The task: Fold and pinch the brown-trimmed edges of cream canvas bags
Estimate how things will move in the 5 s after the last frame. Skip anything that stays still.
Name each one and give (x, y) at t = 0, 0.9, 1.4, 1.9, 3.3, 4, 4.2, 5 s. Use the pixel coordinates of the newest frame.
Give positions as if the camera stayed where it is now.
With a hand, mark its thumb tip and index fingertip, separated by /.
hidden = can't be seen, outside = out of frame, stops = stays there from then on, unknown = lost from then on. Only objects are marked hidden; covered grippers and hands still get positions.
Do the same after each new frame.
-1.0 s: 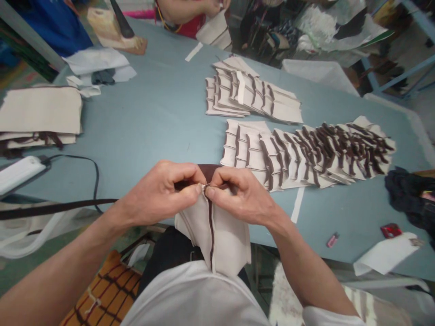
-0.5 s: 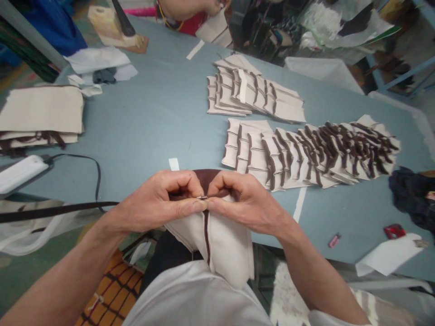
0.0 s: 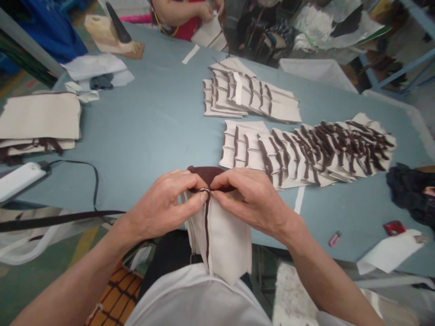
cream canvas bag with brown trim: (215, 225) (195, 179) (202, 182) (210, 187) (212, 241) (219, 249) (215, 250) (212, 247)
left hand: (203, 193)/(203, 202) (206, 205)/(186, 205) unknown

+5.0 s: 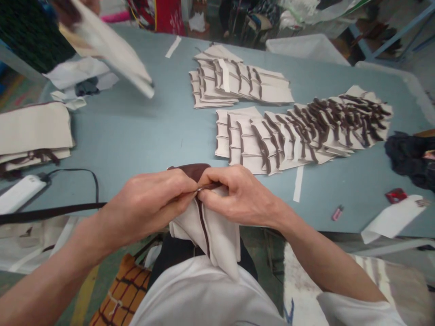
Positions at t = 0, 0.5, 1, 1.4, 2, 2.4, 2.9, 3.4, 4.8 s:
cream canvas bag with brown trim: (207, 223) (207, 215) (200, 205) (200, 203) (219, 203) (209, 207) (184, 211) (196, 219) (235, 247)
left hand: (185, 192)/(191, 201) (178, 187)/(192, 187) (188, 179)/(188, 191) (194, 178)/(186, 185) (208, 184)/(192, 203) (201, 186)/(180, 207) (154, 180)/(136, 203) (172, 179)/(135, 201) (218, 201)/(209, 211)
right hand: (206, 194)/(206, 200) (202, 189)/(206, 194) (203, 180)/(199, 187) (198, 177)/(196, 185) (201, 167)/(210, 184) (197, 163)/(203, 187) (209, 169)/(218, 182) (224, 171)/(234, 183) (227, 199)/(246, 202)

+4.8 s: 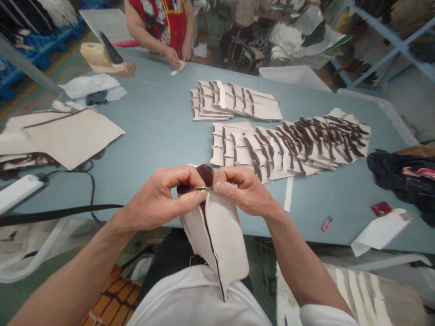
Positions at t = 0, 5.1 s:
cream canvas bag with brown trim: (215, 230) (227, 180)
left hand: (204, 193)/(195, 202) (217, 168)/(213, 180)

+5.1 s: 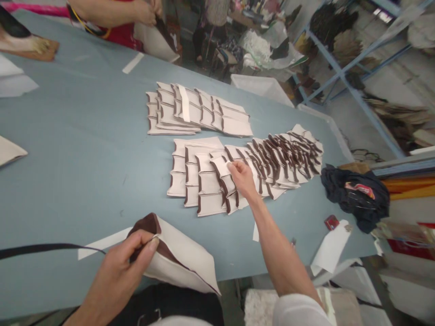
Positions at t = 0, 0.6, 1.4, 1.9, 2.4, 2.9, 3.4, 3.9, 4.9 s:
cream canvas bag with brown trim: (175, 255) (121, 325) outside outside outside outside outside outside outside
white fabric label strip: hidden (125, 287) outside (79, 302) (101, 293) (122, 289) outside outside (70, 310)
left hand: (158, 239)/(153, 256) (102, 284)/(111, 298) outside/(83, 293) (76, 299)/(67, 312) (48, 305)/(59, 323) (70, 322)/outside outside outside (58, 322)/(68, 315)

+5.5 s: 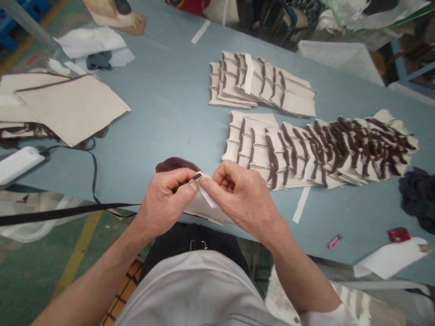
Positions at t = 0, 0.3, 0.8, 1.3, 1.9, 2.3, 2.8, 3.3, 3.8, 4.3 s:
cream canvas bag with brown trim: (198, 201) (201, 202) (198, 204) (200, 214) (202, 240) (203, 251) (203, 258) (191, 248) (192, 244) (202, 217)
white fabric label strip: (207, 193) (209, 197) (209, 206) (205, 213) (212, 232) (199, 243) (189, 257) (207, 268) (212, 268) (209, 252)
left hand: (197, 183)/(204, 191) (195, 186)/(199, 198) (190, 191)/(194, 204) (192, 193)/(197, 206) (190, 201)/(198, 204) (180, 209)/(196, 209) (182, 221)/(197, 223) (191, 211)/(186, 233) (197, 222)/(174, 219) (216, 215)/(183, 223)
right hand: (201, 180)/(219, 191) (196, 184)/(215, 192) (193, 190)/(207, 197) (200, 188)/(209, 204) (197, 209)/(219, 207) (182, 229)/(214, 215) (186, 217)/(201, 224) (205, 225)/(221, 236) (204, 223)/(217, 226) (196, 220)/(218, 224)

